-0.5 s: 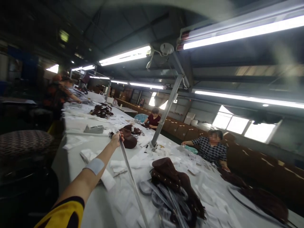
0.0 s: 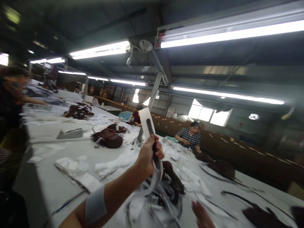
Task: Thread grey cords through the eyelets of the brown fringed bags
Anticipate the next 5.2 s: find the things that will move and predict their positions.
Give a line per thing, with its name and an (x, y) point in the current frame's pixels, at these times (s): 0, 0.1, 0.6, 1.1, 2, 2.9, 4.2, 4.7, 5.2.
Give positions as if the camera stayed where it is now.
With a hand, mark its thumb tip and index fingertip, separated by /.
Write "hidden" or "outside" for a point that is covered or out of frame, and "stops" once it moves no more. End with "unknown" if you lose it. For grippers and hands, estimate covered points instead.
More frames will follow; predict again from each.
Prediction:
long strap in grey-white sleeve: (156, 158) (172, 171) (240, 222) outside outside outside outside outside (202, 197)
left hand: (152, 134)/(155, 138) (167, 141)/(170, 145) (192, 172)/(200, 179) outside/(187, 210) outside outside outside outside (204, 172)/(199, 177)

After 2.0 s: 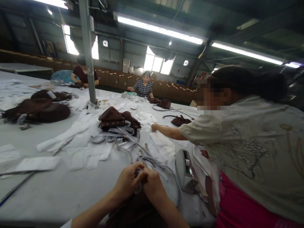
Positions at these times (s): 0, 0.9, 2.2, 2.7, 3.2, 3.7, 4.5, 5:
long strap in grey-white sleeve: (139, 177) (131, 189) (137, 173) (141, 161) (140, 116) (141, 136) (143, 142) (138, 145)
left hand: (145, 173)/(144, 172) (141, 166)/(144, 174) (128, 151)/(133, 158) (142, 146)/(142, 150) (138, 95)/(137, 103) (137, 113)/(136, 123) (153, 132)/(153, 131) (129, 125)/(132, 131)
right hand: (141, 173)/(139, 177) (138, 178)/(136, 174) (136, 170)/(140, 169) (133, 169)/(138, 169) (138, 120)/(140, 126) (138, 137)/(141, 139) (140, 145)/(144, 146) (136, 149)/(139, 149)

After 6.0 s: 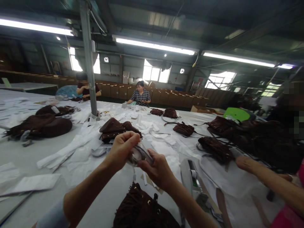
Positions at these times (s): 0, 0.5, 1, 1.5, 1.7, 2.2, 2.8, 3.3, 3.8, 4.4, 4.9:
brown fringed bag: (143, 210) (143, 210) (143, 210) (143, 210) (143, 210) (143, 210) (143, 210) outside outside (127, 219) (127, 219)
long strap in grey-white sleeve: (141, 154) (142, 164) (142, 165) (144, 173) (143, 176) (141, 177) (144, 173) (183, 156) (180, 146) (154, 168) (134, 152)
left hand: (142, 138)/(138, 142) (149, 154)/(147, 155) (147, 166)/(145, 160) (149, 180)/(150, 171) (145, 176)/(144, 170) (138, 155)/(136, 157) (137, 154)/(138, 164) (146, 206)/(140, 205) (119, 203)/(120, 191) (159, 165)/(159, 158) (141, 140)/(137, 143)
right hand: (136, 162)/(141, 160) (137, 168)/(141, 164) (138, 174)/(141, 168) (142, 181)/(145, 177) (139, 189)/(146, 176) (142, 179)/(146, 182) (144, 174)/(147, 179) (188, 158)/(186, 165) (183, 147)/(182, 151) (147, 165)/(151, 161) (166, 173)/(156, 171)

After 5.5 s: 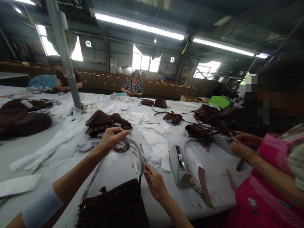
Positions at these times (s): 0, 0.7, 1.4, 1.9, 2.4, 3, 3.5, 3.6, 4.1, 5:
long strap in grey-white sleeve: (123, 144) (121, 151) (130, 162) (133, 178) (130, 186) (120, 179) (123, 172) (123, 174) (126, 173) (122, 172)
brown paper strip: hidden hidden hidden hidden hidden (140, 149) (140, 149) (140, 149) (140, 147) (151, 156)
left hand: (129, 131)/(126, 136) (120, 133)/(122, 136) (134, 157)/(132, 157) (133, 169)/(133, 173) (130, 184)/(126, 186) (118, 167)/(115, 180) (119, 166)/(118, 176) (119, 165)/(118, 176) (121, 170)/(121, 180) (119, 165)/(119, 176)
right hand: (145, 170)/(143, 165) (139, 156)/(138, 157) (128, 168)/(132, 162) (132, 180)/(136, 177) (129, 186)/(135, 185) (153, 156)/(150, 159) (124, 172)/(126, 165) (123, 173)/(127, 170) (138, 152)/(138, 152) (145, 145)/(146, 143)

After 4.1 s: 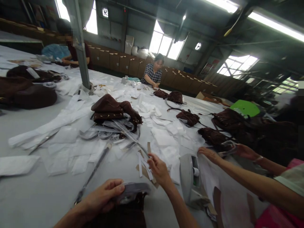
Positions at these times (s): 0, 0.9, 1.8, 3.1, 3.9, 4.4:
long strap in grey-white sleeve: (131, 190) (126, 186) (138, 219) (134, 217) outside outside
brown paper strip: (149, 149) (162, 166) outside outside (132, 203) (137, 211)
left hand: (126, 186)/(123, 196) (123, 177)/(121, 190) (133, 225)/(133, 212) (127, 212)/(129, 223) outside outside
right hand: (147, 160)/(147, 158) (160, 157)/(160, 150) outside/(133, 225) outside outside outside

